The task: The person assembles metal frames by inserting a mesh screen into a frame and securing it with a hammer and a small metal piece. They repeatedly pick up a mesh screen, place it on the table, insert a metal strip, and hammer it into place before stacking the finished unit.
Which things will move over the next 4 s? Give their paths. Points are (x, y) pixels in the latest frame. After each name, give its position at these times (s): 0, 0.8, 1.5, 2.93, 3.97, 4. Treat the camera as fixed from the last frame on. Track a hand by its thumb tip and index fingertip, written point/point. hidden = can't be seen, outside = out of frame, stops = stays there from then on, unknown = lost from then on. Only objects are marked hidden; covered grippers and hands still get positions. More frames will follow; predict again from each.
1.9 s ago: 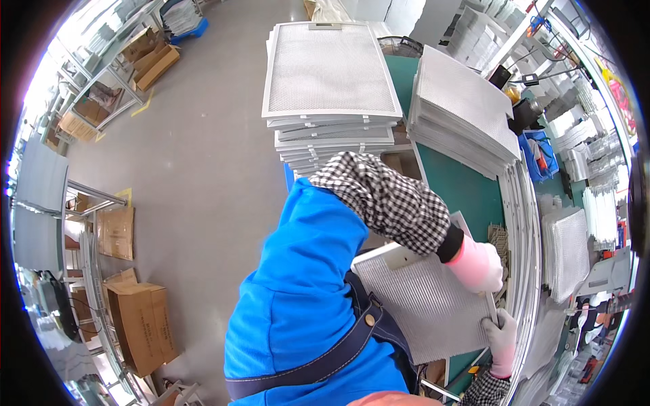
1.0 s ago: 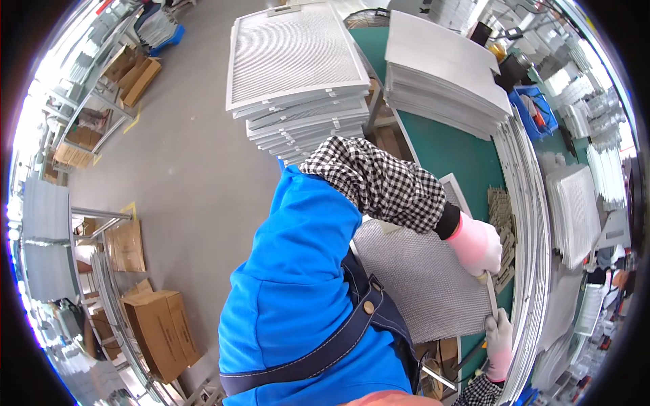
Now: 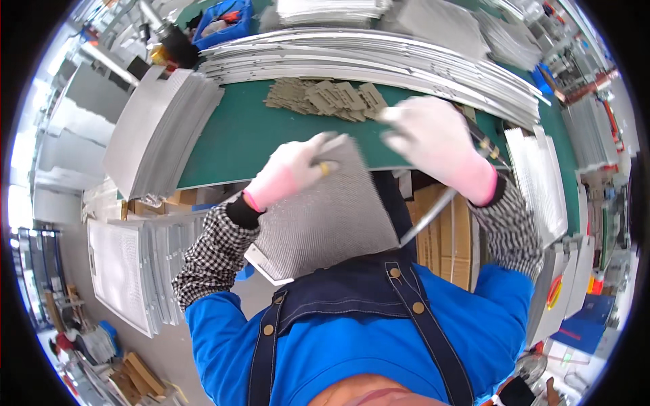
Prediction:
metal-framed mesh filter: (323, 213) (365, 118) (351, 170) (364, 180) (360, 177) (359, 177)
left hand: (330, 166)/(328, 131) (267, 94)/(276, 100) (327, 81)/(322, 26) (341, 145)/(325, 112) (306, 138)/(305, 123) (306, 138)/(304, 124)
right hand: (385, 131)/(390, 118) (457, 99)/(454, 89) (375, 93)/(372, 88) (370, 139)/(366, 129) (348, 138)/(342, 120) (342, 137)/(335, 118)

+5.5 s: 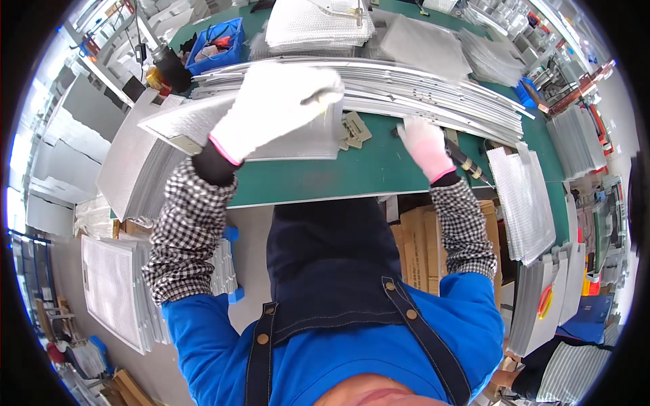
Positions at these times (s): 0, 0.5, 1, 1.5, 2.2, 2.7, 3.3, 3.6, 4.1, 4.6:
metal-framed mesh filter: (244, 130) (237, 131) (232, 132) (231, 133) (232, 131) (254, 126) (257, 123) (262, 117) (253, 121) (256, 202)
small black-handled hammer: (398, 132) (352, 136) (341, 76) (387, 110) (415, 141) (384, 141) stops
grey rivet gun: (347, 8) (347, 8) (347, 8) (347, 8) (347, 8) (347, 8) (340, 20) (396, 48) (436, 64) (433, 53)
left hand: (329, 101)/(335, 87) (337, 104)/(315, 81) (333, 108)/(313, 92) (334, 104)/(315, 95) (326, 125)/(314, 120) (362, 126)/(349, 114) (366, 121)/(358, 98) (364, 122)/(359, 109) (362, 120)/(353, 105) (154, 206)/(167, 192)
right hand: (405, 126)/(407, 126) (359, 113)/(348, 126) (361, 83)/(341, 65) (387, 95)/(378, 96) (403, 134)/(403, 123) outside unknown

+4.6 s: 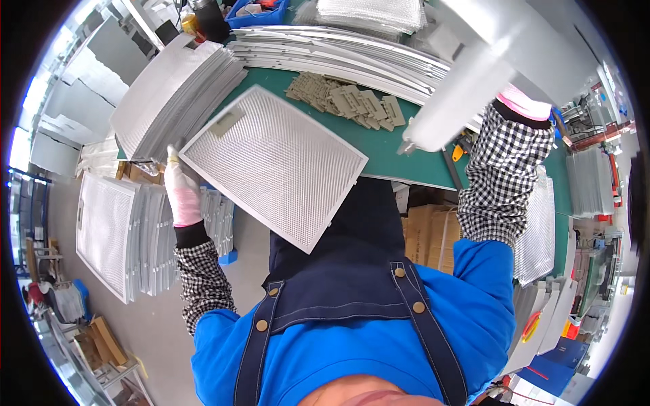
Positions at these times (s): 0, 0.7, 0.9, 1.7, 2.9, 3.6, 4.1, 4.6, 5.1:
metal-framed mesh filter: (274, 162) (351, 174) (357, 175) (356, 177) (361, 178) (344, 190) (357, 195) (283, 128) (101, 174)
grey rivet gun: (498, 56) (346, 29) (345, 27) (355, 31) (406, 50) (431, 94) (444, 65) outside outside
left hand: (167, 148)/(183, 136) (343, 146)/(342, 123) (350, 147)/(351, 123) (343, 152)/(338, 135) (352, 153)/(335, 141) (349, 156)/(353, 142) (343, 165)/(329, 118) (219, 139)/(233, 138) (52, 229)/(43, 216)

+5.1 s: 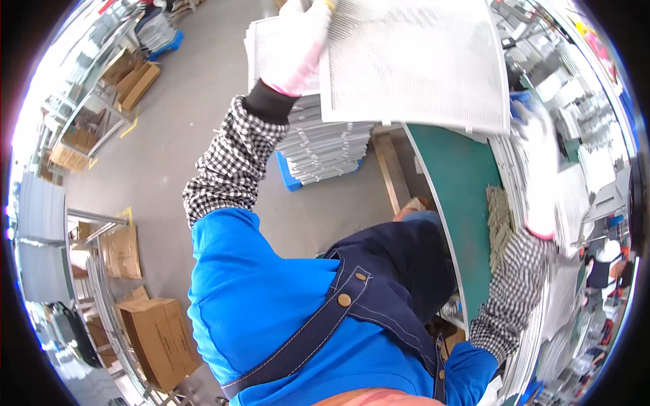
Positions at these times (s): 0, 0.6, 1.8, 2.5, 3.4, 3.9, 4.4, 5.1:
metal-framed mesh filter: (411, 56) (328, 67) (338, 64) (260, 65) (315, 51) (359, 71) stops
metal-framed mesh filter: (266, 51) hidden hidden (374, 95) (510, 141) (526, 204) (505, 183) (504, 240)
small black-handled hammer: (500, 320) (500, 320) (500, 320) (500, 320) (500, 320) (500, 320) (500, 320) (529, 313)
left hand: outside (277, 60)/(269, 58) (286, 76)/(280, 71) (204, 57)/(220, 48) (265, 56)/(271, 52) (278, 43)/(260, 24) (493, 282)/(513, 268) (566, 255)/(571, 239)
right hand: (535, 124)/(532, 100) (402, 89)/(404, 74) (399, 73)/(407, 81) (408, 64)/(422, 64) (557, 235)/(553, 220) (526, 281)/(523, 269) (494, 263)/(490, 262) (531, 305)/(537, 299)

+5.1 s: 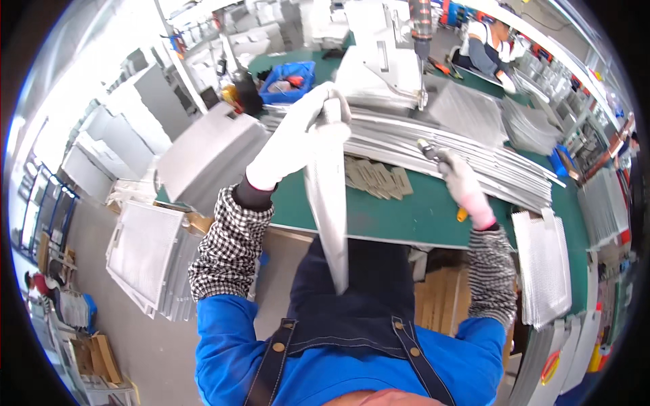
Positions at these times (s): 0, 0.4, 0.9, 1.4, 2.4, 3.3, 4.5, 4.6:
metal-framed mesh filter: (328, 193) (286, 202) (292, 202) (309, 215) (375, 197) (319, 209) (322, 154) (321, 154)
small black-handled hammer: (447, 171) (404, 76) (407, 50) (403, 161) (317, 137) (436, 215) stops
black corded electric drill: (471, 212) (471, 212) hidden hidden hidden (484, 220) (479, 99) (471, 103)
left hand: (352, 136)/(346, 117) (312, 116)/(326, 138) (326, 119)/(341, 141) (252, 139)/(300, 130) (317, 165)/(321, 148) (274, 152)/(262, 101) (411, 183)/(394, 170) (411, 183)/(394, 170)
right hand: (439, 165)/(439, 153) (390, 78)/(385, 57) (400, 69)/(385, 49) (382, 178)/(385, 167) (333, 136)/(324, 120) (464, 203)/(464, 189) (460, 77)/(422, 65) (449, 76)/(414, 66)

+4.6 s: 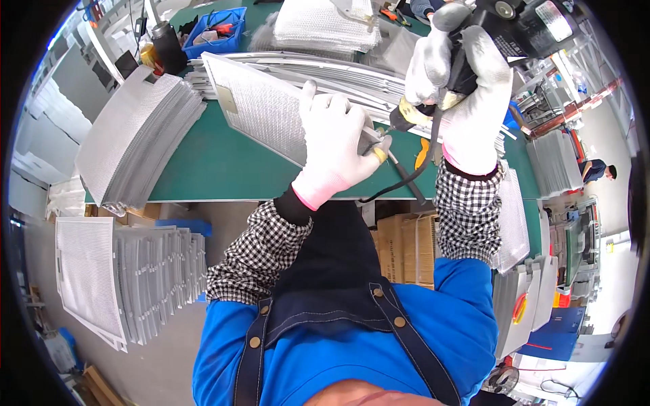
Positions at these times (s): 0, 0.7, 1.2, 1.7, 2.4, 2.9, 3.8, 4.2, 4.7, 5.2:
metal-framed mesh filter: (270, 110) (270, 109) (267, 108) (259, 111) (235, 172) (66, 248) (89, 276) (79, 277) stops
black corded electric drill: (469, 63) (441, 52) (416, 54) (473, 70) (429, 150) (430, 151) stops
left hand: (380, 139)/(362, 125) (380, 141)/(361, 128) (380, 139)/(362, 127) (368, 159)/(361, 119) (171, 205)/(178, 180) (52, 305)/(49, 301) (104, 351)/(99, 327) (97, 368)/(89, 364) (165, 91)/(163, 75) (99, 42)/(91, 34)
right hand: (484, 37)/(434, 12) (450, 26)/(405, 27) outside/(411, 23) (489, 41)/(462, 41) (432, 162)/(432, 139) (422, 139)/(428, 121) (103, 210)/(111, 213) (114, 228)/(114, 225) (375, 185)/(382, 166) (460, 83)/(463, 83)

